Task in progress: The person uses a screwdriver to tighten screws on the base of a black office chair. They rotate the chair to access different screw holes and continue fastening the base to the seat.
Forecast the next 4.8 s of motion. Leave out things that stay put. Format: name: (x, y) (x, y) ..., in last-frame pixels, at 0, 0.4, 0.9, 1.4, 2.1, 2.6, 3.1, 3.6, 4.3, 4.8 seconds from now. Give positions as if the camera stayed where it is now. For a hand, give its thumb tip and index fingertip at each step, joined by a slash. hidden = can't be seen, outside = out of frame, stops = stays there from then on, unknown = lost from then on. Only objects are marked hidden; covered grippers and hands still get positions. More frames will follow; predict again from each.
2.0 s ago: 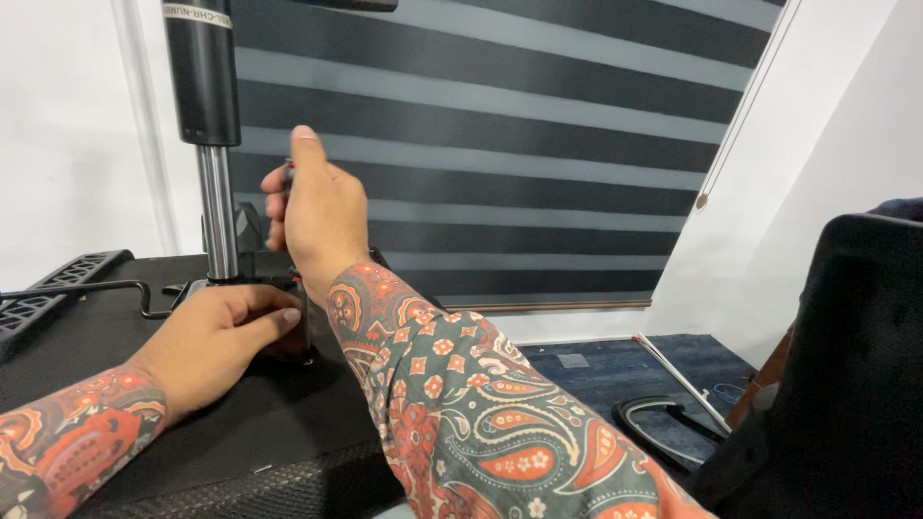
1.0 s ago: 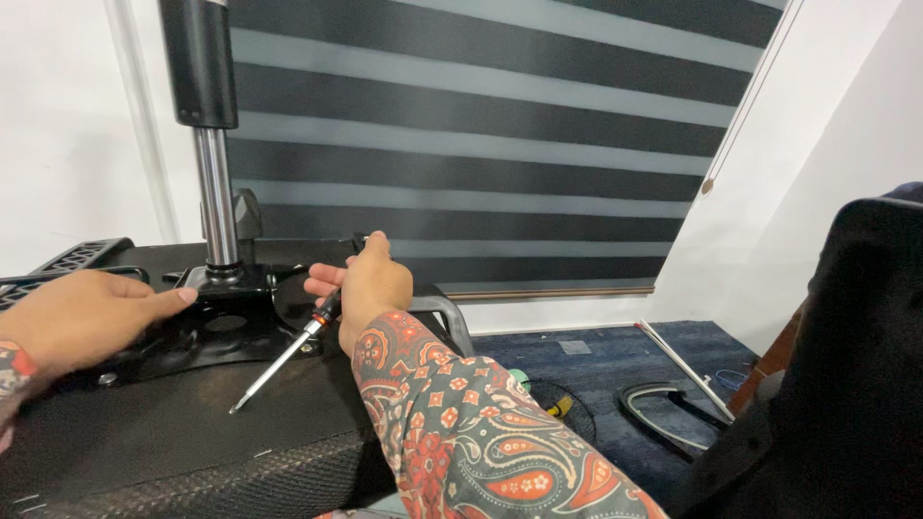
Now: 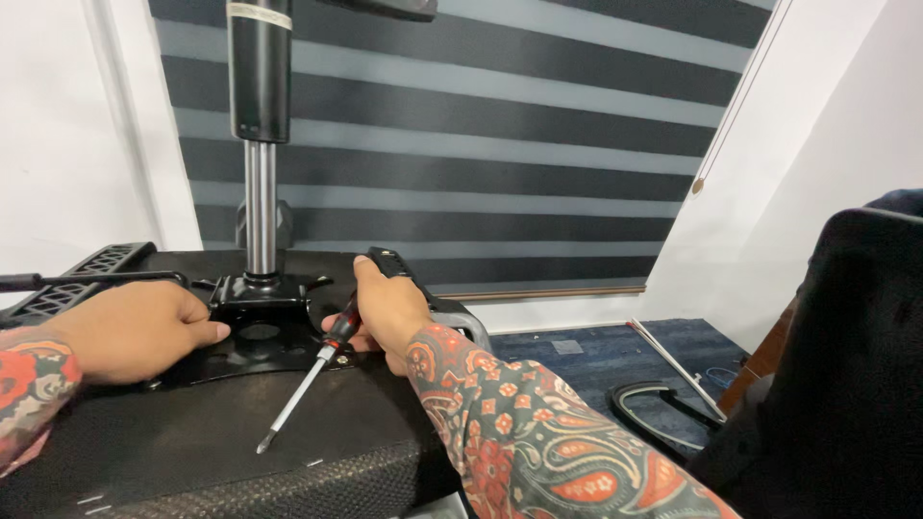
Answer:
red and black screwdriver: (333, 342) (339, 318) (278, 287) (235, 270) (205, 273) (192, 261) (208, 244) (214, 246) (186, 246) (187, 241)
black office chair: (263, 311) (289, 303) (280, 307) stops
left hand: (222, 333)/(171, 364) (251, 318)/(216, 342) (247, 330)/(200, 360) (199, 239)/(231, 279) (176, 243)/(228, 273) (165, 224)/(222, 280) (209, 258)/(231, 294) (198, 254)/(223, 292) (185, 261)/(209, 266) (179, 265)/(188, 270)
right hand: (364, 259)/(353, 295) (373, 226)/(362, 270) (308, 157)/(288, 203) (246, 106)/(230, 168) (200, 106)/(191, 174) (178, 111)/(152, 152) (224, 124)/(193, 156) (219, 118)/(162, 135) (137, 176)/(160, 181) (140, 167)/(184, 169)

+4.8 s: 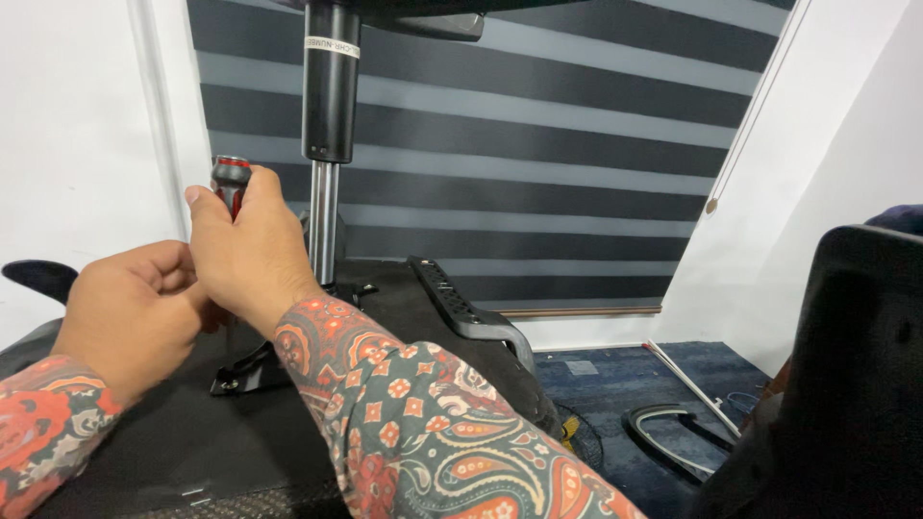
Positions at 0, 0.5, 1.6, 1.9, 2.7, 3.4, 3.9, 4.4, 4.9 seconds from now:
red and black screwdriver: (231, 259) (228, 260) (223, 258) (230, 260) (230, 267) (227, 267) (237, 274) (367, 226) (469, 257)
left hand: (222, 282)/(228, 287) (232, 279)/(233, 272) (209, 273)/(233, 274) (230, 263)/(252, 286) (244, 285)/(247, 301) (246, 276)/(254, 316) (232, 292)/(266, 297) (271, 326)/(256, 309) (274, 345)/(251, 348)
right hand: (195, 191)/(232, 193) (194, 187)/(207, 191) (185, 221)/(219, 225) (203, 185)/(205, 135) (205, 207)/(215, 189) (188, 146)/(194, 175) (205, 147)/(204, 204) (409, 96)/(405, 148) (528, 217)/(496, 236)

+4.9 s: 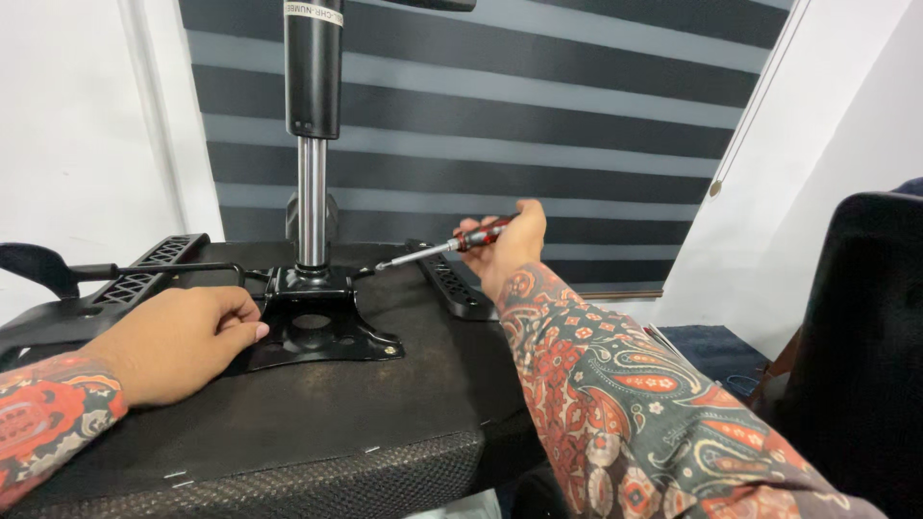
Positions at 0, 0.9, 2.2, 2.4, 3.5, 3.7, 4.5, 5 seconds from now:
red and black screwdriver: (464, 241) (466, 272) (474, 239) (465, 237) (434, 243) (463, 261) (517, 325) (485, 284)
black office chair: (312, 306) (304, 307) (312, 310) (309, 309) (308, 312) (308, 310) (298, 295) (274, 286)
left hand: (265, 331)/(242, 334) (227, 335)/(216, 345) (313, 236)/(307, 239) (307, 259)/(307, 238) (315, 253)/(309, 268) (316, 234)/(311, 269) (289, 225)/(290, 256) (248, 215)/(240, 228)
right hand: (524, 200)/(491, 219) (497, 202)/(483, 232) (464, 140)/(472, 175) (440, 135)/(452, 171) (501, 182)/(472, 199) (525, 213)/(495, 224) (455, 279)/(467, 303) (414, 210)/(434, 244)

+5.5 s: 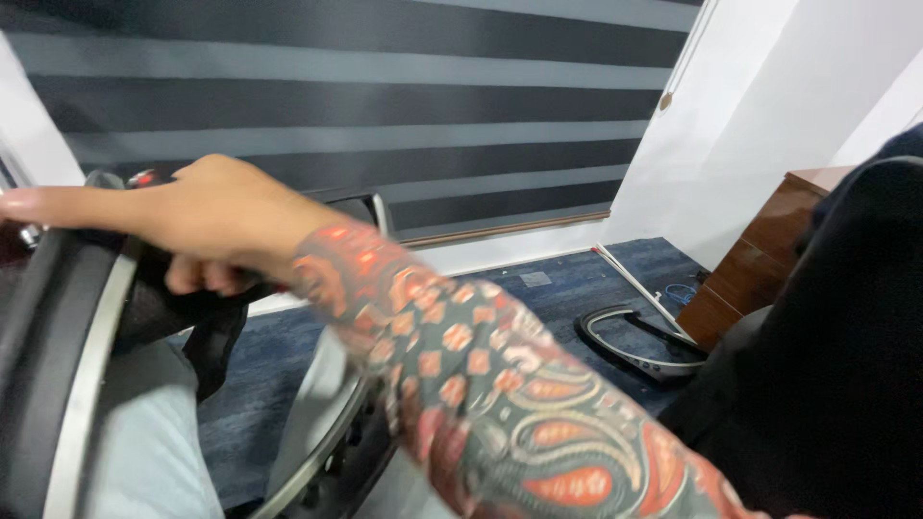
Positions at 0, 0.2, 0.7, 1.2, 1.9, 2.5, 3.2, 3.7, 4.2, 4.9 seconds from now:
red and black screwdriver: (195, 245) (357, 231) (411, 260) (409, 295) (352, 360) hidden hidden (463, 294) (293, 194) (234, 249)
black office chair: (87, 296) (98, 293) (55, 307) (50, 291) (120, 313) (171, 296) (196, 291) (206, 305) (161, 330) (147, 348)
left hand: (74, 201)/(78, 227) (72, 198)/(85, 229) (7, 222)/outside (244, 330)/(229, 342) (325, 400)/(317, 400) (219, 312)/(219, 304) (187, 174)/(200, 183) (206, 187)/(211, 200) (121, 177)/(155, 201) (154, 239)/(162, 242)
right hand: (79, 214)/(183, 259) (265, 147)/(300, 135) (330, 185)/(360, 222) (310, 237)/(340, 280) (251, 319)/(251, 362) (148, 373)/(132, 405) (376, 291)/(412, 281) (382, 325)/(437, 317) outside/(266, 78) (147, 45)/(177, 148)

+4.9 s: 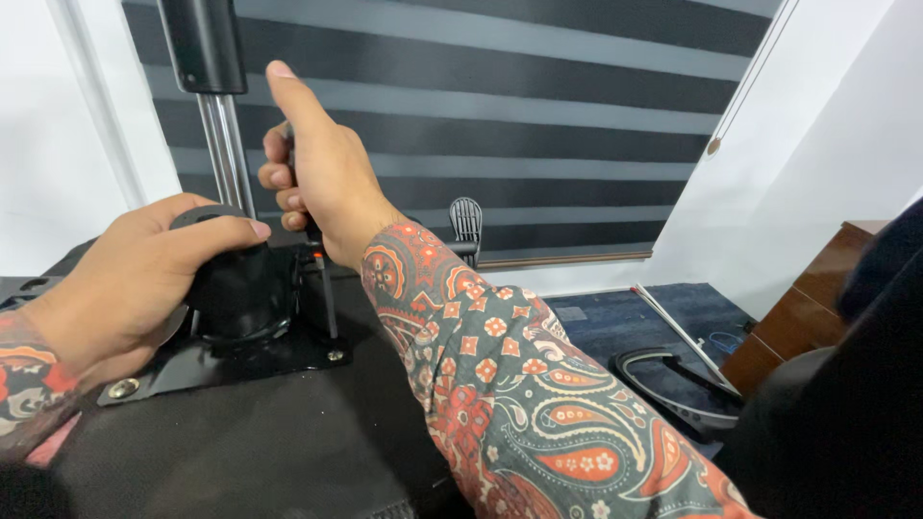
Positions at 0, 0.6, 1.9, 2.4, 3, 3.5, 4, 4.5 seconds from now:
red and black screwdriver: (317, 248) (346, 218) (332, 217) (310, 218) (314, 220) (303, 216) (324, 213) (346, 215)
left hand: (251, 234)/(254, 237) (307, 250)/(286, 232) (331, 295)/(342, 293) (334, 293)/(311, 291) (330, 294)/(334, 295) (336, 297)/(314, 301) (339, 313)/(325, 305) (341, 328)/(325, 310)
right hand: (280, 72)/(285, 157) (331, 73)/(318, 144) (320, 189)/(309, 201) (296, 234)/(308, 216) (306, 219)/(297, 211) (295, 234)/(303, 217) (305, 216)/(302, 214) (315, 218)/(322, 192)

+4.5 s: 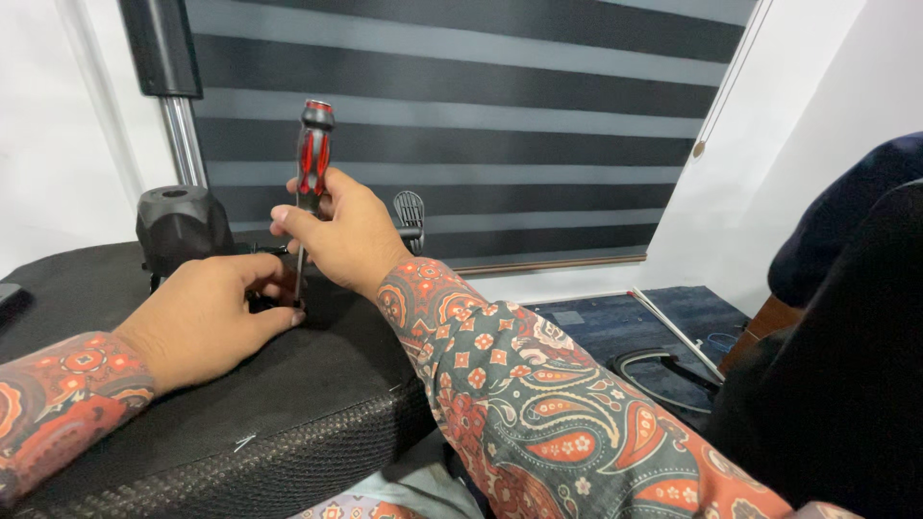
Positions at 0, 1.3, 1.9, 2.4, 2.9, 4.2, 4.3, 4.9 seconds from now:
red and black screwdriver: (307, 211) (275, 218) (280, 216) (282, 214) (295, 215) stops
left hand: (303, 315)/(290, 300) (298, 296)/(291, 289) (296, 289)/(291, 280) (303, 294)/(278, 292) (300, 303)/(282, 295) (301, 299)/(280, 296) (303, 300)/(277, 291) (296, 306)/(282, 295)
right hand: (277, 214)/(288, 191) (257, 241)/(285, 235) (265, 244)/(277, 228) (270, 244)/(287, 227) (271, 239)/(283, 220) (277, 250)/(282, 221) (280, 248)/(290, 229) (284, 243)/(288, 218)

